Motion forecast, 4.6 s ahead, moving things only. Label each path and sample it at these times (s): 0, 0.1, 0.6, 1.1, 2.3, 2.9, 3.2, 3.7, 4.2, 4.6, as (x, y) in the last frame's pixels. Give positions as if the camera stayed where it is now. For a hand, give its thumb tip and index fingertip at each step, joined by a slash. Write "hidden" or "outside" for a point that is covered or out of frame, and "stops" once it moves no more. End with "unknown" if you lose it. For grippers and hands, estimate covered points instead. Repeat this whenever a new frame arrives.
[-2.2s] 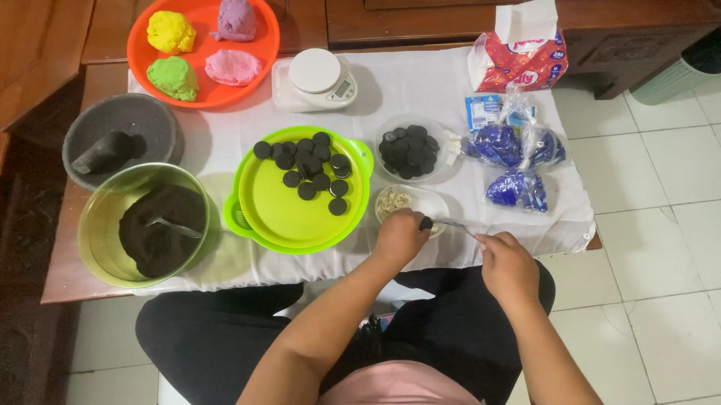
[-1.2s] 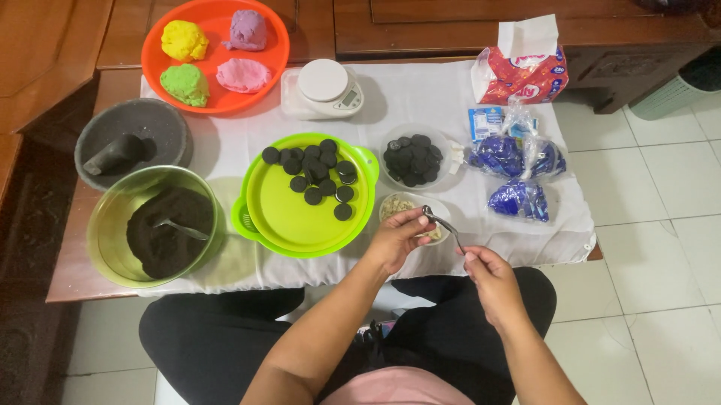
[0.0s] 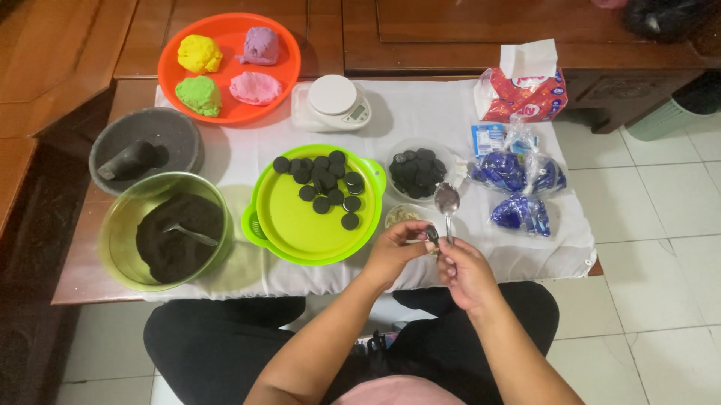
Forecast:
metal spoon: (448, 214) (443, 204) (444, 174) (427, 208) (385, 211) (384, 201) (360, 212) (358, 240) stops
dark sandwich cookie: (351, 204) (351, 204) (363, 204) (376, 204) (363, 233) (327, 228) (308, 226) (322, 224) (336, 227) (338, 229)
cookie half with cream: hidden hidden hidden hidden hidden (314, 249) (292, 263) stops
left hand: (436, 249)/(428, 225) (430, 243)/(421, 219) (361, 213)/(353, 199) (376, 211)/(373, 202) (353, 240)/(356, 230) (317, 231)/(324, 219) (299, 235)/(302, 219) (322, 238)/(314, 219) (334, 245)/(326, 227) (336, 244)/(330, 228)
right hand: (441, 239)/(437, 242) (435, 231)/(436, 236) (437, 199)/(433, 196) (416, 239)/(413, 227) (377, 238)/(376, 233) (374, 229)/(376, 232) (360, 236)/(359, 235) (375, 265)/(364, 262) stops

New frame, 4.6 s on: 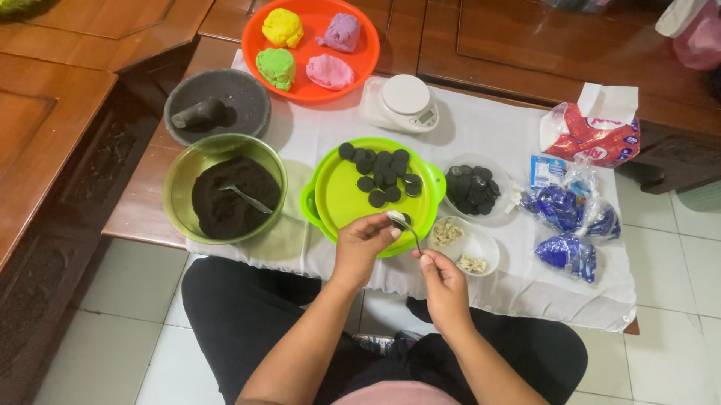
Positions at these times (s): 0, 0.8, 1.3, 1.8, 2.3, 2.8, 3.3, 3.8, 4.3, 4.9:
metal spoon: (413, 233) (423, 231) (428, 230) (428, 230) (422, 233) (428, 230) (437, 226) (498, 183) (441, 224) (428, 232)
dark sandwich cookie: (395, 222) (404, 223) (394, 222) (396, 230) (415, 250) (409, 244) (423, 253) hidden hidden hidden
cookie half with cream: (398, 237) (398, 237) (398, 237) (398, 237) (398, 237) (398, 237) (398, 237) (398, 237) (407, 225) (411, 217)
left hand: (393, 235)/(389, 218) (406, 249)/(398, 213) (395, 232)/(388, 206) (393, 240)/(394, 221) (410, 269)/(412, 241) (412, 256)/(408, 229) (424, 268)/(423, 242) (386, 247)/(387, 224) (385, 235)/(389, 225) (400, 229)/(395, 206)
right hand: (424, 262)/(415, 255) (434, 256)/(424, 248) (434, 258)/(426, 251) (437, 261)/(425, 254) (435, 262)/(426, 254) (437, 257)/(428, 250) (428, 251)/(422, 253) (479, 208)/(484, 201) (453, 252)/(446, 245) (443, 259)/(433, 251)

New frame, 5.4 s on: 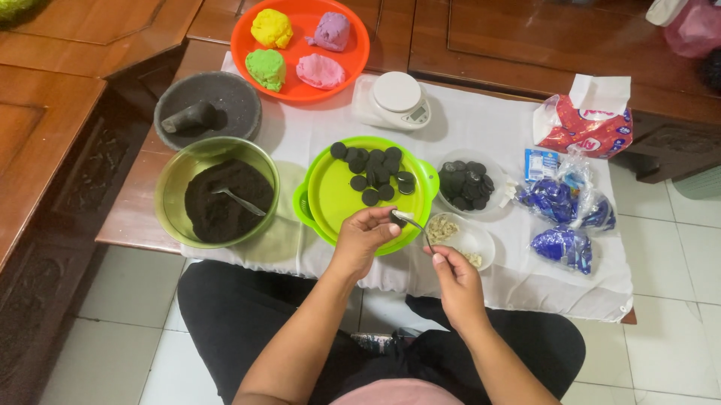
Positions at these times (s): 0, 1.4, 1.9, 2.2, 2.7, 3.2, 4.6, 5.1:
metal spoon: (422, 230) (424, 231) (428, 229) (434, 228) (492, 175) (454, 219) (433, 236) (485, 220)
cookie half with cream: (398, 218) (405, 222) (418, 240) (414, 238) hidden hidden hidden hidden
dark sandwich cookie: (397, 219) (397, 219) (397, 219) (397, 219) (397, 219) (407, 218) (412, 259) (454, 243)
dark cookie half: hidden hidden hidden hidden hidden hidden (399, 216) (431, 208)
left hand: (400, 230)/(392, 210) (402, 233)/(401, 215) (421, 252)/(409, 216) (419, 255)/(411, 223) (386, 229)/(386, 208) (408, 233)/(404, 213) (408, 233)/(394, 207) (442, 222)/(428, 201)
right hand: (437, 259)/(429, 248) (438, 266)/(429, 254) (440, 255)/(431, 245) (442, 251)/(432, 247) (479, 197)/(477, 199) (439, 244)/(439, 233) (422, 261)/(424, 258) (467, 248)/(469, 244)

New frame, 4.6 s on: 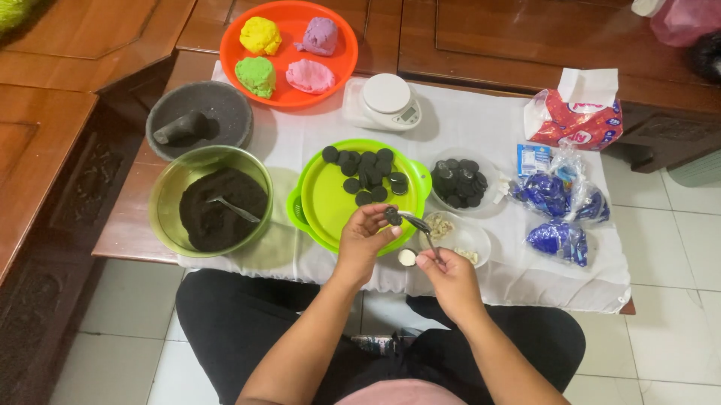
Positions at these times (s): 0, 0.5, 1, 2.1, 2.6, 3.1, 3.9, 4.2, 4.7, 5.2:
metal spoon: (427, 234) (478, 216) (487, 213) (404, 239) (406, 238) (408, 235) (417, 231) (414, 233) (440, 222) (473, 196)
dark sandwich cookie: (407, 258) (448, 240) (456, 236) (378, 220) (381, 223) (388, 223) (406, 242) (404, 243) (423, 246) hidden
dark cookie half: (392, 216) (424, 206) hidden hidden hidden hidden hidden hidden hidden hidden
left hand: (401, 233)/(387, 207) (436, 220)/(421, 200) (450, 247)/(450, 217) (379, 235)/(374, 218) (381, 237)/(377, 219) (386, 237)/(382, 218) (406, 255)/(396, 221) (406, 259)/(396, 225) (426, 265)/(421, 236) (368, 212)/(363, 195)
right hand: (417, 259)/(419, 257) (461, 245)/(463, 241) (464, 234)/(466, 244) (421, 267)/(408, 267) (421, 266)/(407, 266) (421, 263)/(408, 265) (430, 255)/(417, 256) (427, 259)/(415, 259) (432, 247)/(430, 253) (463, 220)/(459, 213)

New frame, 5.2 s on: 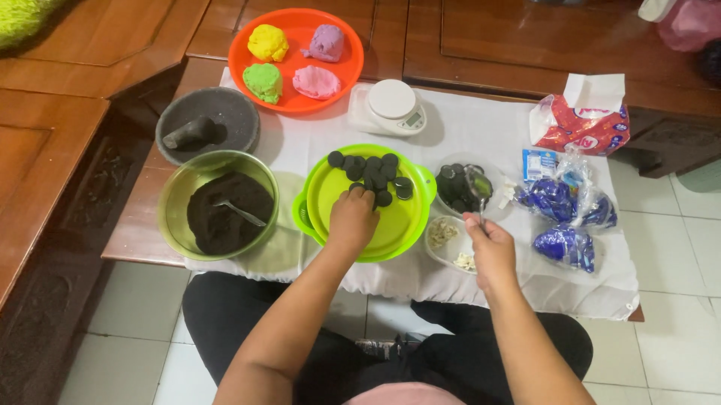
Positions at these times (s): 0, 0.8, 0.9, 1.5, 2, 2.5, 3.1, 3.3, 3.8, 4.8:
metal spoon: (480, 199) (422, 227) (416, 225) (410, 230) (434, 209) (442, 203) (401, 241) (400, 240) (405, 237) (489, 259)
dark sandwich cookie: (375, 209) (385, 222) (393, 229) (395, 236) (396, 242) (374, 223) (371, 221) (374, 223) (386, 230) (480, 248)
left hand: (374, 214)/(369, 197) (391, 234)/(384, 216) (398, 239)/(393, 223) (397, 244)/(391, 232) (394, 250)/(396, 232) (379, 237)/(369, 212) (375, 237)/(364, 217) (378, 240)/(369, 218) (391, 244)/(380, 221) (484, 253)/(477, 249)
right hand: (469, 222)/(466, 216) (409, 253)/(409, 242) (404, 252)/(406, 238) (401, 250)/(403, 242) (421, 234)/(419, 234) (452, 222)/(438, 222) (417, 269)/(408, 263) (414, 269)/(405, 263) (416, 263)/(406, 258) (503, 276)/(496, 276)

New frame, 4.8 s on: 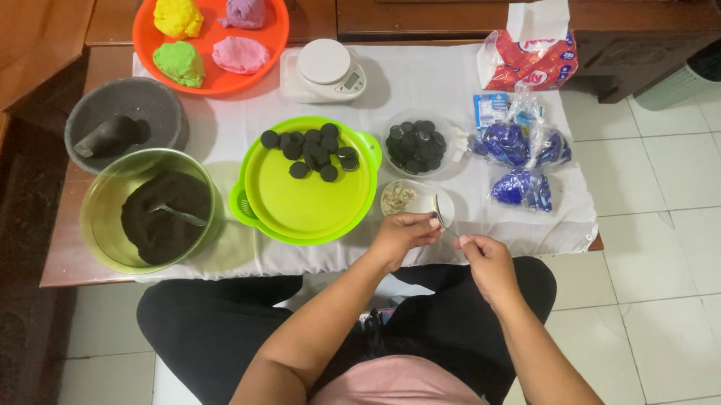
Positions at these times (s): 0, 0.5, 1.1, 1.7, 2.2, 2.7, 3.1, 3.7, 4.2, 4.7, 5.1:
metal spoon: (446, 226) (450, 230) (454, 229) (464, 219) (461, 222) (482, 215) (474, 215) (450, 210) (422, 209) (345, 203) (367, 184)
dark sandwich cookie: (435, 217) (433, 219) (432, 216) (433, 216) (427, 214) (436, 177) (421, 146) hidden hidden hidden hidden
dark sandwich cookie: (329, 173) (329, 173) (329, 173) (329, 173) (329, 173) (329, 173) (329, 173) (334, 180) (348, 199) (341, 211) (352, 206)
left hand: (439, 222)/(434, 217) (436, 219)/(432, 216) (430, 216)/(429, 216) (435, 217)/(432, 220) (427, 213)/(426, 216) (430, 171)/(432, 178) (415, 159)/(422, 152) (327, 190)/(335, 172) (347, 212)/(339, 192) (338, 220)/(335, 213) (334, 223)/(337, 212)
right hand: (462, 242)/(455, 243) (470, 245)/(464, 246) (474, 245)/(468, 246) (483, 243)/(479, 236) (478, 244)/(477, 240) (491, 243)/(487, 236) (484, 241)/(476, 234) (456, 238)/(447, 232) (423, 234)/(414, 226) (341, 227)/(344, 216) (359, 212)/(358, 209)

